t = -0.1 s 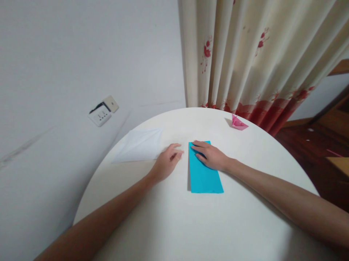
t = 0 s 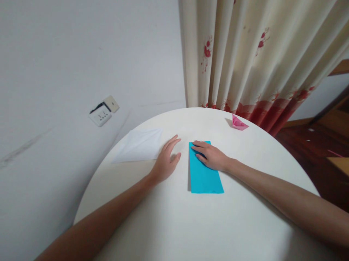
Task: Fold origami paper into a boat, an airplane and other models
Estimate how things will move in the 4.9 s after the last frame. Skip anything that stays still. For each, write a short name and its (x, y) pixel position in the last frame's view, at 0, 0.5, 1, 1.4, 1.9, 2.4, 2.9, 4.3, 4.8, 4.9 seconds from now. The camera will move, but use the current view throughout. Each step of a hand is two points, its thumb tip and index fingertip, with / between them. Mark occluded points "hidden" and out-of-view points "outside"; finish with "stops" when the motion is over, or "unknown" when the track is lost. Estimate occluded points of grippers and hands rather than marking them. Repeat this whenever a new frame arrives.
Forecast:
blue origami paper: (204, 171) (204, 171) (204, 171) (204, 169) (204, 167) (206, 165) (197, 162) (192, 175) stops
left hand: (179, 153)/(181, 141) (173, 148)/(177, 145) (179, 154)/(185, 154) (185, 161)/(191, 150) (193, 172)/(198, 156) (187, 166)/(188, 144) (173, 157)/(183, 156) (189, 164)/(189, 153) (191, 167)/(190, 150) (191, 167)/(190, 150)
right hand: (196, 155)/(190, 148) (196, 155)/(190, 148) (196, 155)/(190, 149) (195, 155)/(195, 139) (205, 140)/(205, 133) (199, 144)/(195, 139) (195, 161)/(189, 158) (193, 161)/(191, 146) stops

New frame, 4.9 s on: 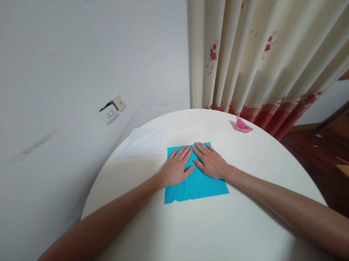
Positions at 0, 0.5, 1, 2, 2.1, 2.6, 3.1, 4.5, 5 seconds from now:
left hand: (194, 168)/(193, 150) (194, 164)/(190, 148) (193, 160)/(194, 148) (192, 163)/(194, 151) (192, 164)/(195, 152) (193, 165)/(193, 151) (194, 166)/(194, 151) (193, 165)/(194, 151) (195, 170)/(197, 157)
right hand: (194, 161)/(193, 147) (195, 160)/(194, 146) (198, 156)/(198, 143) (197, 156)/(197, 144) (200, 154)/(201, 143) (193, 162)/(191, 149) (199, 155)/(199, 143) (199, 157)/(196, 145) (198, 156)/(197, 145)

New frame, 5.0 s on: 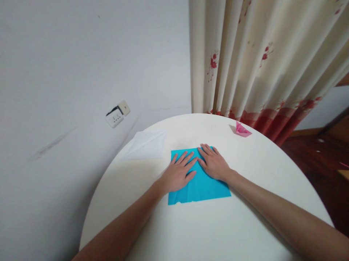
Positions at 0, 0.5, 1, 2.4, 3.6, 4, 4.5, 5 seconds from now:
blue origami paper: (197, 177) (196, 180) (195, 182) stops
right hand: (199, 159)/(198, 148) (208, 148)/(211, 145) (208, 153)/(208, 146) (199, 164)/(194, 162) (201, 166)/(197, 155) (199, 171)/(193, 158) (198, 175)/(195, 158) (207, 161)/(205, 150)

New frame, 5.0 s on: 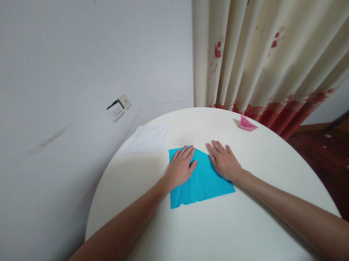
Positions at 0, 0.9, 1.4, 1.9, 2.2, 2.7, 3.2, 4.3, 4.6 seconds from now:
right hand: (210, 155)/(207, 145) (202, 166)/(197, 153) unknown

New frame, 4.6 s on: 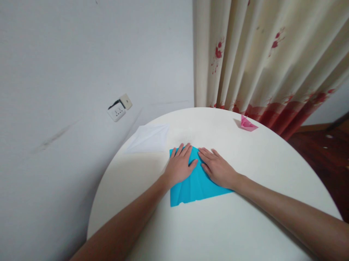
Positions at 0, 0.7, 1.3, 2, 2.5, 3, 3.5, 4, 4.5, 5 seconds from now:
left hand: (196, 160)/(192, 146) (196, 161)/(199, 151) (196, 161)/(193, 147) (188, 158)/(192, 148) (188, 158)/(192, 147) (192, 159)/(196, 149) (196, 163)/(198, 151) unknown
right hand: (201, 165)/(196, 153) (201, 164)/(196, 153) (205, 157)/(204, 152) (205, 155)/(199, 163) (201, 160)/(193, 164) (198, 166)/(192, 166) (201, 169)/(193, 155) (205, 180)/(198, 154) (204, 179)/(197, 158) (205, 180)/(197, 157)

